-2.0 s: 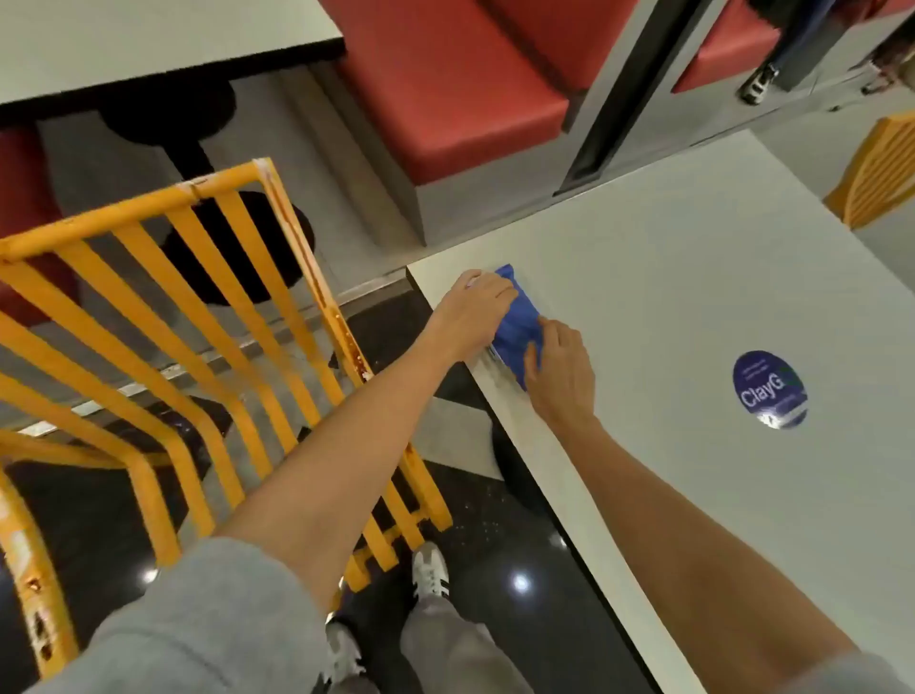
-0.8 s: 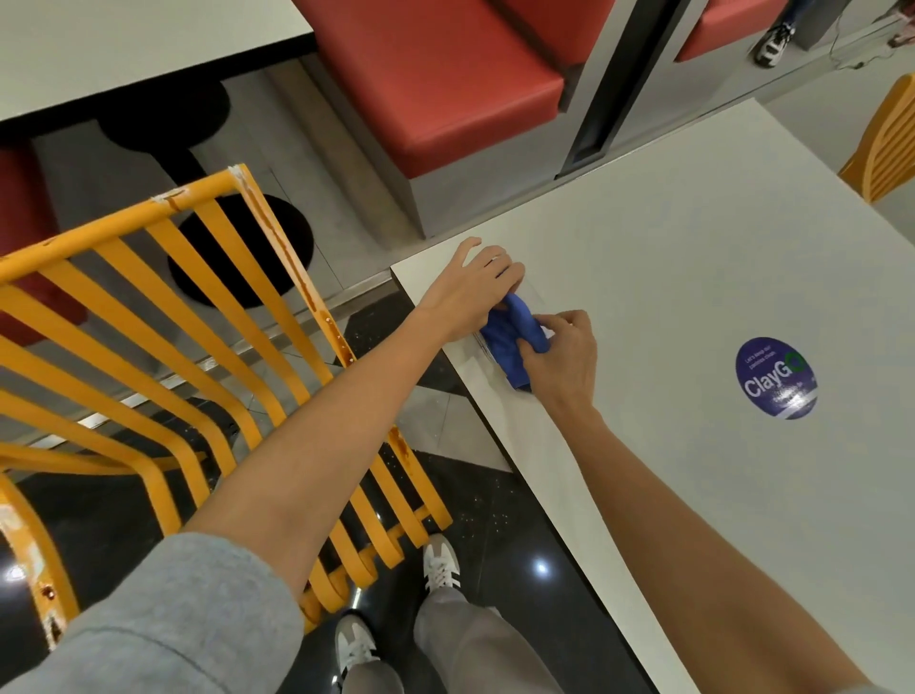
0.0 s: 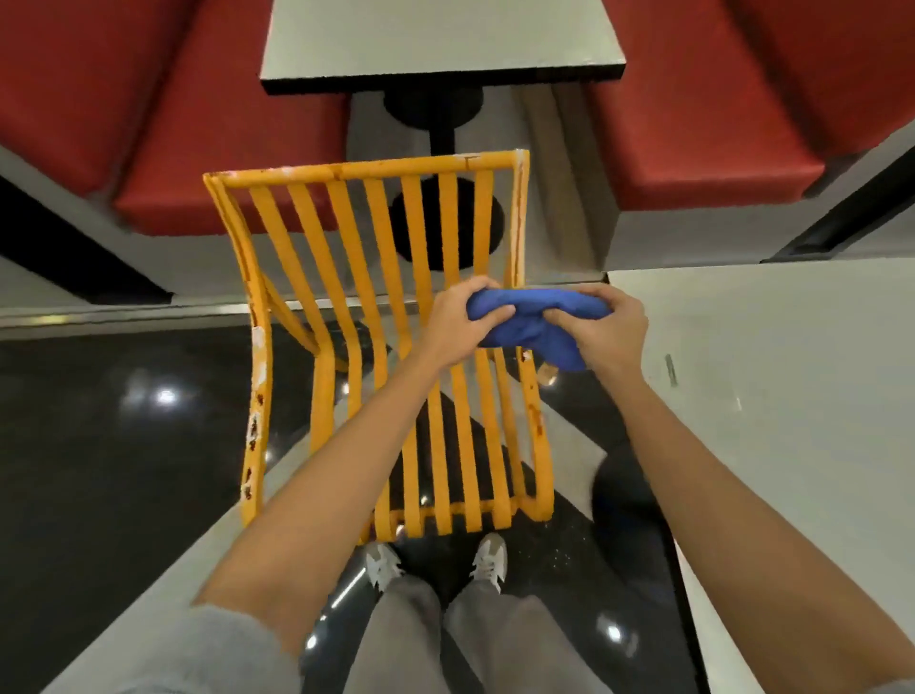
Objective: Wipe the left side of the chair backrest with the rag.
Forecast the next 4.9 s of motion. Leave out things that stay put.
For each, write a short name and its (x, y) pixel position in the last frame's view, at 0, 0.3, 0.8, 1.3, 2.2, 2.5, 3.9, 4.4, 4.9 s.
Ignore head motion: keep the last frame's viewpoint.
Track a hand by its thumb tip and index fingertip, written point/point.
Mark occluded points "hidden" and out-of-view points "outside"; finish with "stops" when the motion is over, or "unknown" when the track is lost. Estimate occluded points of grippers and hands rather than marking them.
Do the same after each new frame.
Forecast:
blue rag: (539, 321) (357, 401) (238, 511) (247, 495) (249, 479) (248, 479) (262, 391) (260, 397) (260, 429)
left hand: (513, 306)/(503, 303) (332, 407)/(326, 406) (220, 536)/(216, 539) (227, 542)/(227, 535) (241, 525)/(242, 511) (242, 526)/(243, 511) (238, 509)/(238, 493) (234, 510)/(244, 494) (240, 509)/(247, 494)
right hand: (548, 311)/(566, 298) (369, 374)/(397, 341) (236, 477)/(234, 445) (229, 535)/(211, 501) (250, 497)/(227, 483) (236, 494)/(231, 449) (258, 401)/(245, 380) (255, 407)/(246, 384) (253, 429)/(251, 405)

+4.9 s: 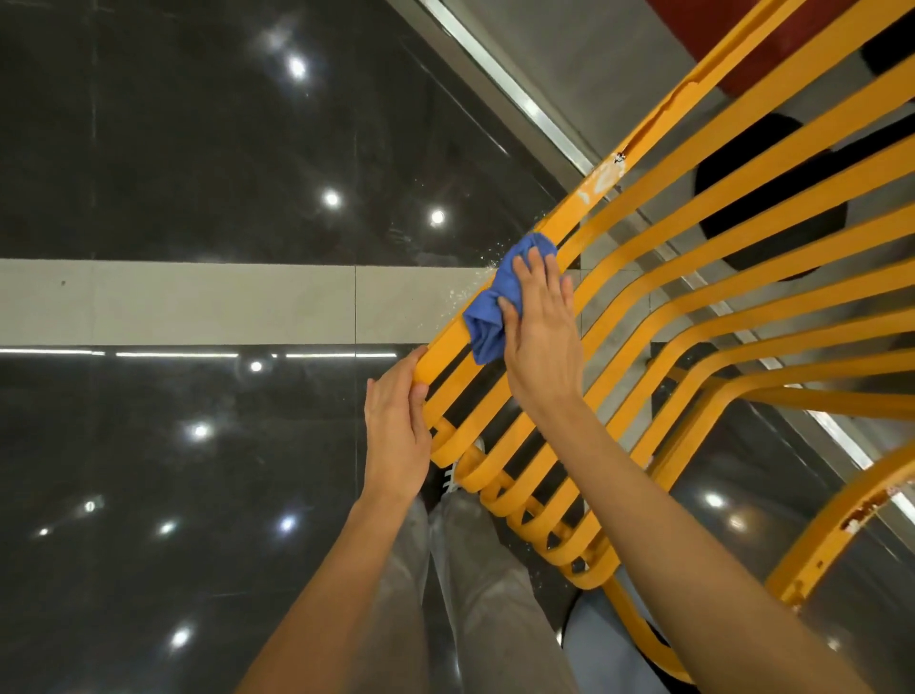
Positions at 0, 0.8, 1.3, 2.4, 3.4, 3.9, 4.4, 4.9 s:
blue rag: (509, 298) (482, 322) (481, 319) (490, 303) (429, 364) (407, 388) (466, 321) (529, 250)
left hand: (416, 374)/(424, 350) (417, 381)/(418, 344) (419, 387)/(414, 350) (428, 369)/(397, 312) (492, 334)/(474, 278) (431, 384)/(434, 325) (471, 342)/(446, 291) (546, 270)/(520, 215)
right hand: (508, 292)/(524, 256) (476, 327)/(492, 281) (464, 341)/(451, 301) (459, 306)/(488, 260) (528, 273)/(533, 232) (532, 268)/(532, 231) (539, 303)/(537, 272) (553, 274)/(566, 241)

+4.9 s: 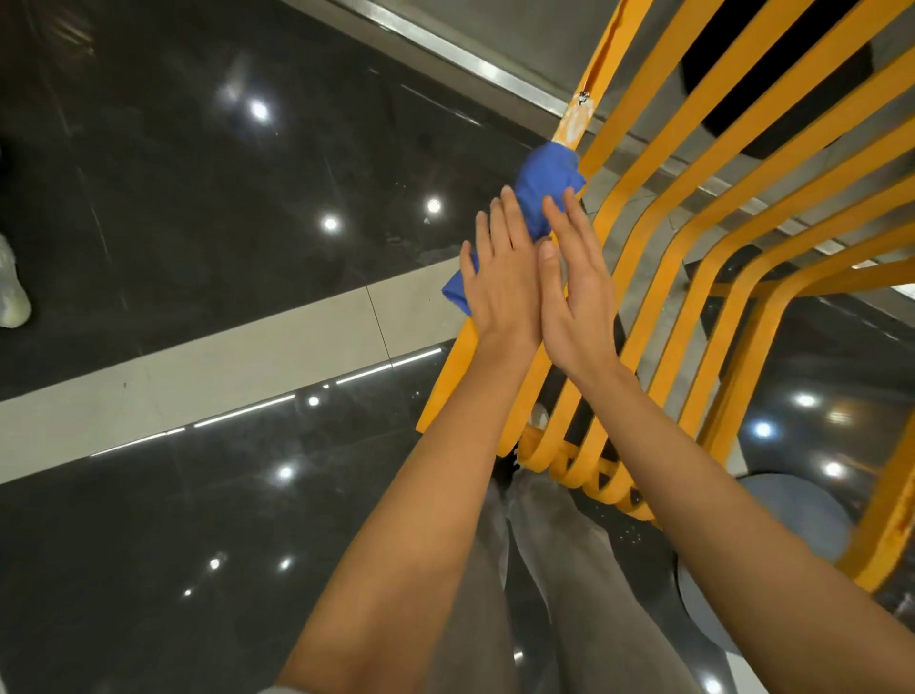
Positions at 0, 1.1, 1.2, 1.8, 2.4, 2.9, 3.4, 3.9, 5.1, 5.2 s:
blue rag: (518, 226) (511, 269) (519, 244) (502, 304) (499, 301) (527, 249) (536, 202) (525, 217) (558, 151) (555, 150)
left hand: (542, 239)/(499, 192) (462, 359)/(439, 311) (463, 358)/(439, 309) (463, 363)/(441, 308) (466, 357)/(439, 312) (493, 316)/(459, 282) (501, 284)/(461, 256) stops
right hand: (548, 244)/(551, 205) (516, 302)/(481, 265) (536, 280)/(494, 246) (525, 335)/(481, 309) (525, 335)/(475, 310) (537, 283)/(502, 248) (516, 239)/(501, 215) (503, 237)/(502, 231) (536, 174)/(525, 165) (532, 183)/(519, 168)

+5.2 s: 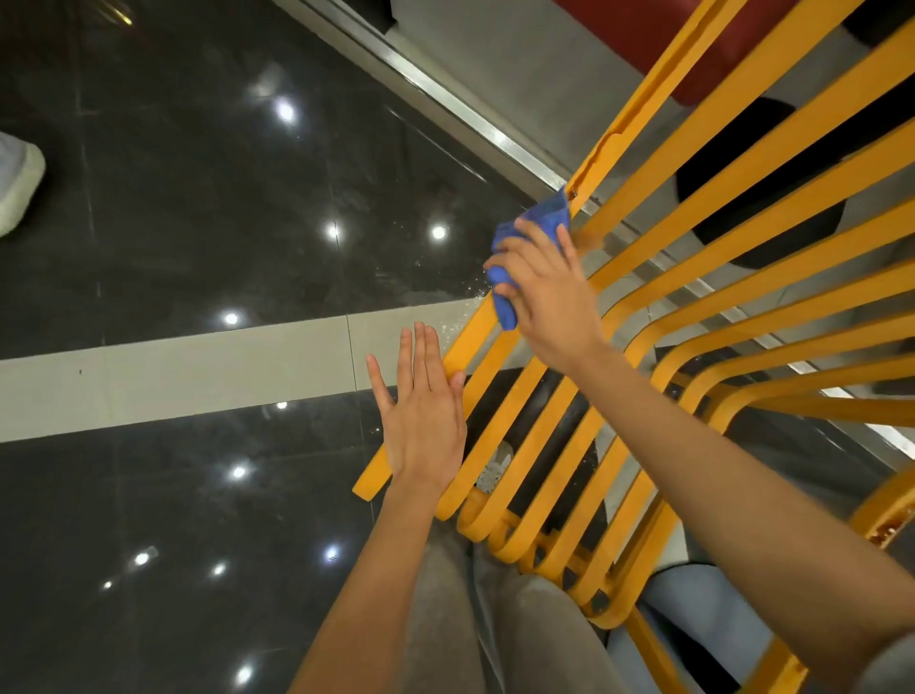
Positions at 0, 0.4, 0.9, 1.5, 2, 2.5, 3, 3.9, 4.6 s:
blue rag: (525, 255) (543, 246) (513, 301) (529, 266) (541, 242) (514, 286) (446, 366) (481, 337) (545, 251)
left hand: (456, 369)/(424, 331) (454, 368)/(425, 331) (443, 372)/(431, 331) (444, 371)/(433, 331) (443, 372)/(430, 333) (394, 443)/(372, 402) (396, 443)/(365, 400) (402, 440)/(377, 394) (453, 378)/(446, 327)
right hand: (499, 281)/(491, 263) (529, 272)/(521, 226) (507, 300)/(542, 262) (534, 259)/(581, 236) (541, 238)/(591, 216) (494, 290)/(502, 247) (425, 387)/(421, 372) (469, 344)/(503, 300) (535, 259)/(567, 217)

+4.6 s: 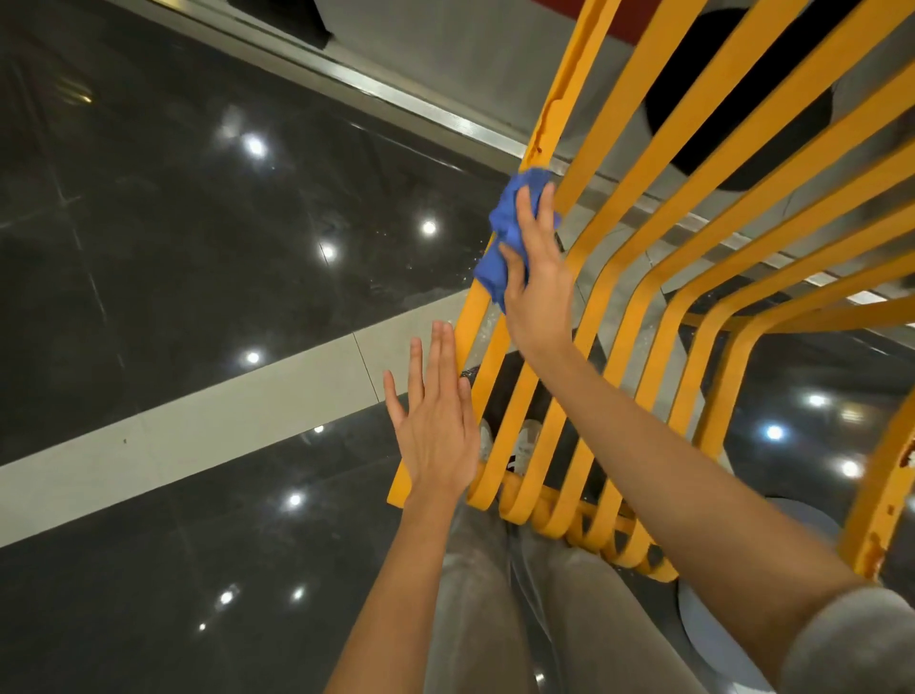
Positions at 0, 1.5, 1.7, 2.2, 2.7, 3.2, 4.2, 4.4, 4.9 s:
blue rag: (516, 233) (511, 250) (535, 191) (441, 410) (432, 418) (428, 421) (492, 298) (520, 216) (548, 155)
left hand: (455, 377)/(438, 329) (451, 380)/(439, 330) (452, 376)/(438, 327) (406, 462)/(386, 426) (405, 465)/(383, 430) (404, 467)/(380, 430) (466, 355)/(453, 308) stops
right hand: (509, 243)/(530, 194) (528, 264)/(503, 204) (531, 216)/(515, 155) (439, 439)/(410, 414) (427, 451)/(407, 432) (425, 444)/(409, 426) (485, 298)/(507, 253) (512, 218)/(542, 170) (532, 165)/(559, 115)

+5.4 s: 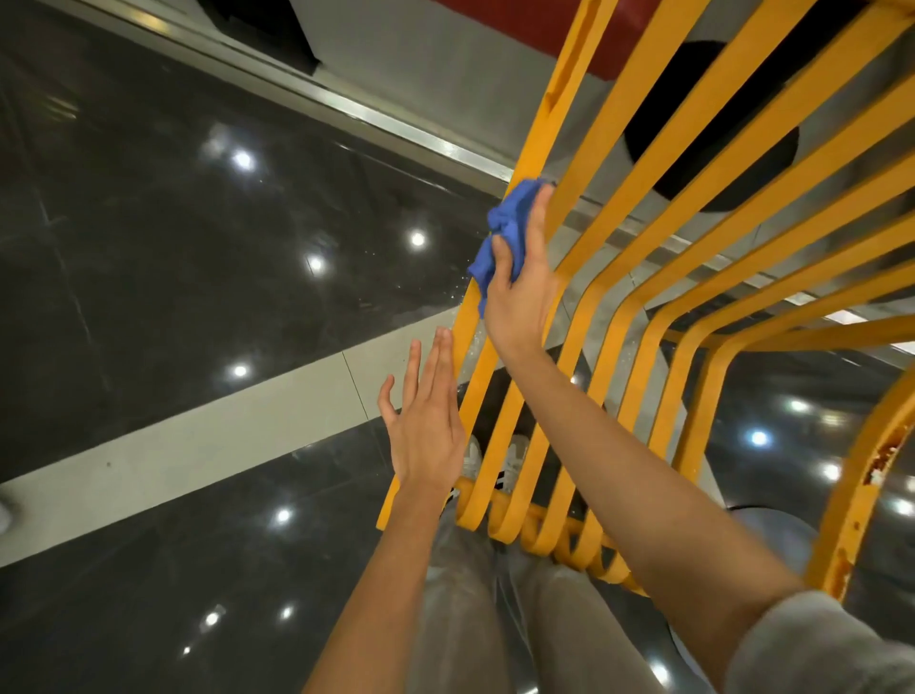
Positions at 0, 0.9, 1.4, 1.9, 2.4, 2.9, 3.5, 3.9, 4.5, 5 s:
blue rag: (506, 239) (510, 224) (529, 177) (549, 100) (547, 125) (546, 133) (507, 234) (510, 236) (477, 298) (451, 379)
left hand: (447, 382)/(441, 335) (446, 379)/(440, 334) (447, 380)/(439, 335) (447, 384)/(442, 335) (451, 395)/(443, 334) (453, 394)/(444, 337) (451, 392)/(443, 334) (445, 385)/(440, 334) (436, 405)/(423, 371) (419, 441)/(401, 404)
right hand: (505, 237)/(548, 198) (526, 204)/(553, 180) (555, 144)/(560, 132) (545, 82)/(610, 55) (549, 87)/(575, 94) (545, 92)/(568, 95) (494, 221)/(533, 197) (506, 255)/(495, 200) (478, 320)/(454, 284) (445, 401)/(419, 368)

